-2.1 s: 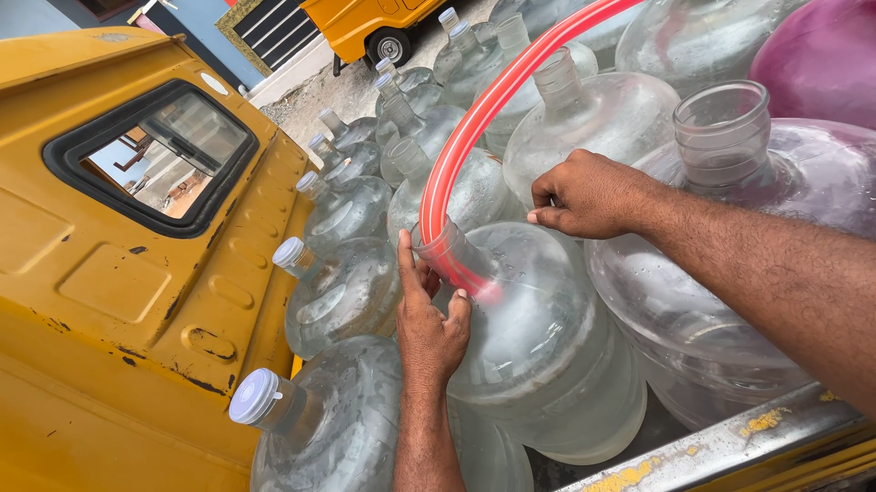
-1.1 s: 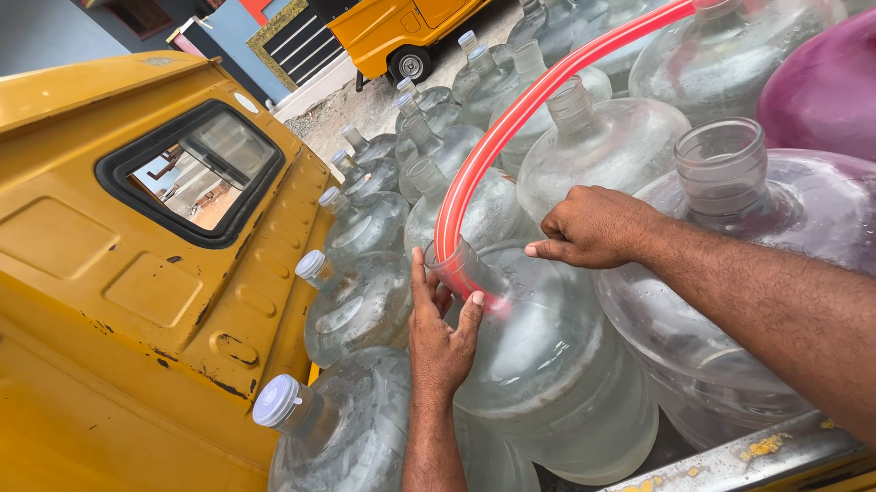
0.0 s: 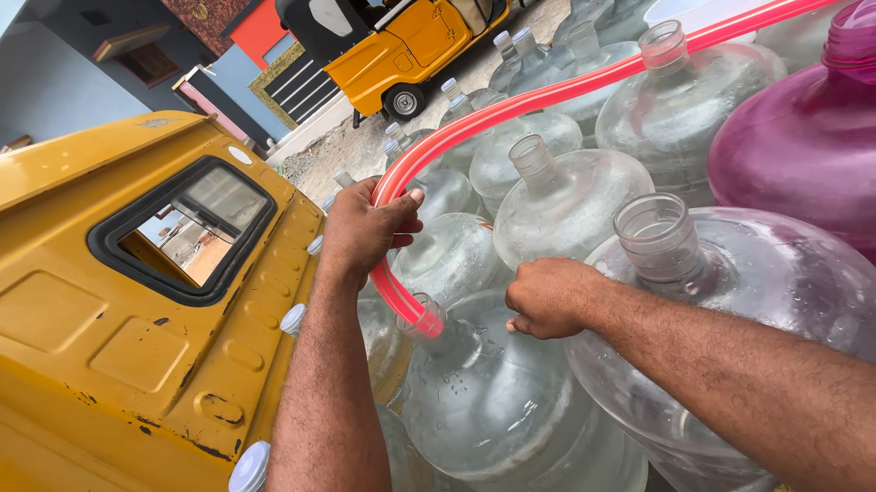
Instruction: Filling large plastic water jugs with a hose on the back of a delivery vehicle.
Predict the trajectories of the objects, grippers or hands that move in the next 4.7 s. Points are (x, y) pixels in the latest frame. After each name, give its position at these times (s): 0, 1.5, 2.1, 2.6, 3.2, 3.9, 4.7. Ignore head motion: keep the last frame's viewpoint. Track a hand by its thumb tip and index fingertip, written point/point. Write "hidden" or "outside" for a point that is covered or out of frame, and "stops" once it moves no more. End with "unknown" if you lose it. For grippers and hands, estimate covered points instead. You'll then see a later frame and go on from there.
red striped hose: (490, 116) (464, 141) stops
left hand: (418, 196)/(408, 200) (421, 223)/(396, 181) (450, 373)/(411, 342) (440, 374)/(424, 348) (428, 378)/(424, 353) stops
right hand: (512, 333)/(533, 319) (505, 331)/(549, 330) (507, 322)/(537, 313) (524, 301)/(515, 291) (528, 317)/(517, 320) (522, 329)/(491, 315) (534, 316)/(496, 312)

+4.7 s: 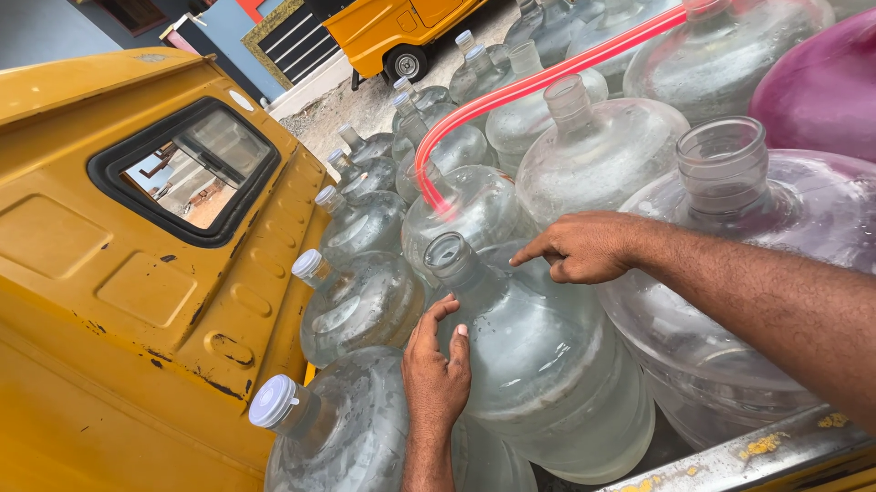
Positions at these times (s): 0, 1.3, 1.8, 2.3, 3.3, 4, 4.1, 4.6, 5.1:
right hand: (567, 275)/(526, 272) (564, 269)/(524, 269) (570, 277)/(556, 288) (571, 271)/(534, 268) (568, 270)/(523, 264) (570, 265)/(566, 280) (568, 271)/(566, 284) (569, 269)/(545, 280) (567, 273)/(542, 287)

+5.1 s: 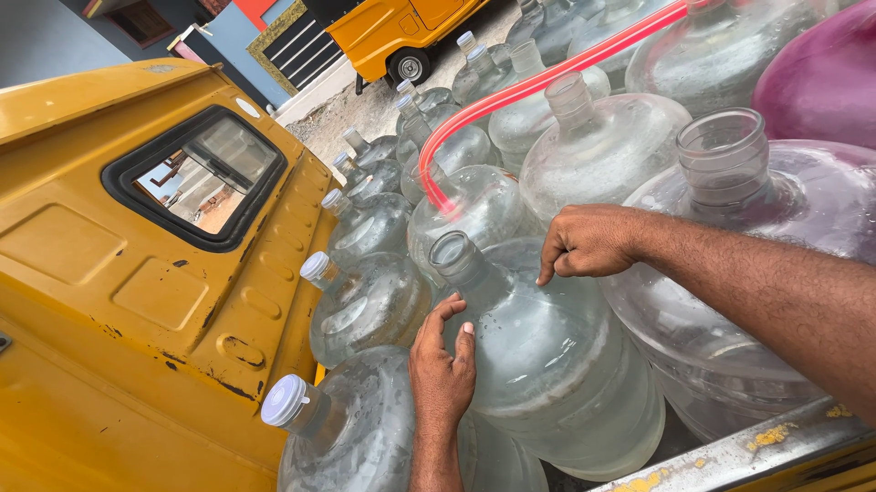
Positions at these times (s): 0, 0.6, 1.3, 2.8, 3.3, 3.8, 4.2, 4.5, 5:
right hand: (568, 269)/(544, 283) (574, 272)/(564, 287) (570, 260)/(561, 271) (568, 260)/(545, 249) (571, 261)/(547, 252) (570, 265)/(556, 267) (572, 260)/(561, 268) (569, 260)/(544, 258) (566, 253)/(548, 252)

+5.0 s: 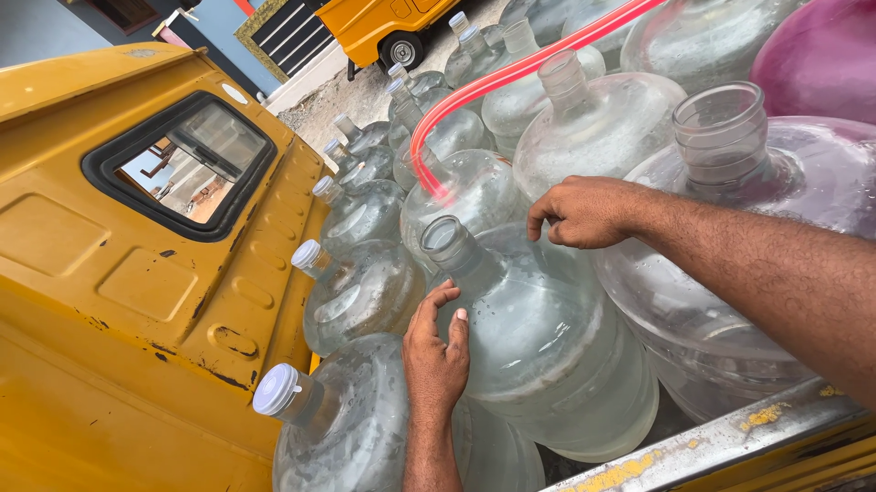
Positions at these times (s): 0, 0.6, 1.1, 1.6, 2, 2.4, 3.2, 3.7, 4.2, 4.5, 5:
right hand: (561, 238)/(544, 237) (560, 242)/(534, 238) (572, 249)/(557, 253) (573, 252)/(568, 264) (582, 265)/(585, 281) (584, 262)/(569, 280) (576, 265)/(579, 280) (576, 247)/(571, 264) (574, 249)/(576, 265) (574, 238)/(570, 254) (576, 238)/(537, 228)

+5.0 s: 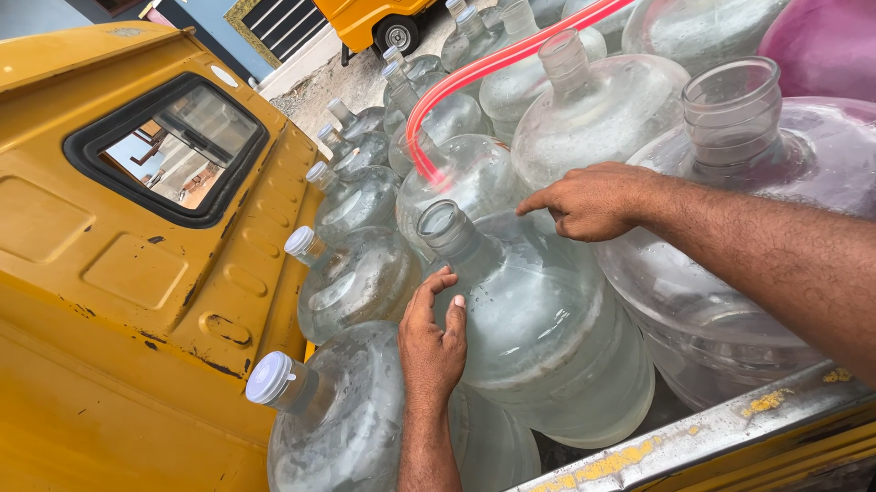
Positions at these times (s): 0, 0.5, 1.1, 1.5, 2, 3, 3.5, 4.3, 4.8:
right hand: (574, 226)/(535, 216) (571, 223)/(542, 220) (583, 231)/(578, 245) (581, 232)/(578, 244) (578, 225)/(567, 237) (573, 221)/(547, 224) (587, 225)/(581, 238) (579, 214)/(549, 219) (577, 220)/(561, 225)

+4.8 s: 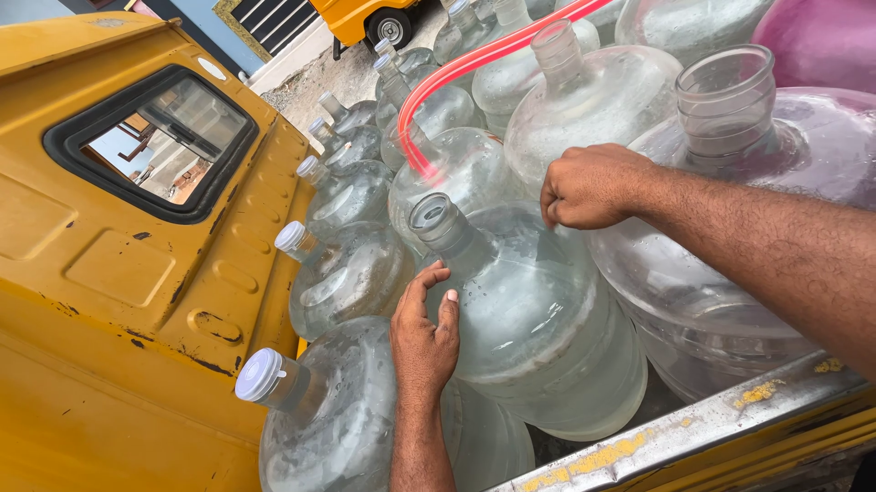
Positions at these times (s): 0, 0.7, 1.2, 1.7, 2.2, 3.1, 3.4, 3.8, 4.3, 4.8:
right hand: (571, 212)/(555, 217) (578, 244)/(508, 193) (597, 266)/(501, 202) (540, 237)/(502, 175) (595, 271)/(502, 196) (551, 262)/(503, 183) (593, 286)/(504, 201) (564, 265)/(499, 181) (580, 266)/(501, 184) (575, 265)/(501, 183)

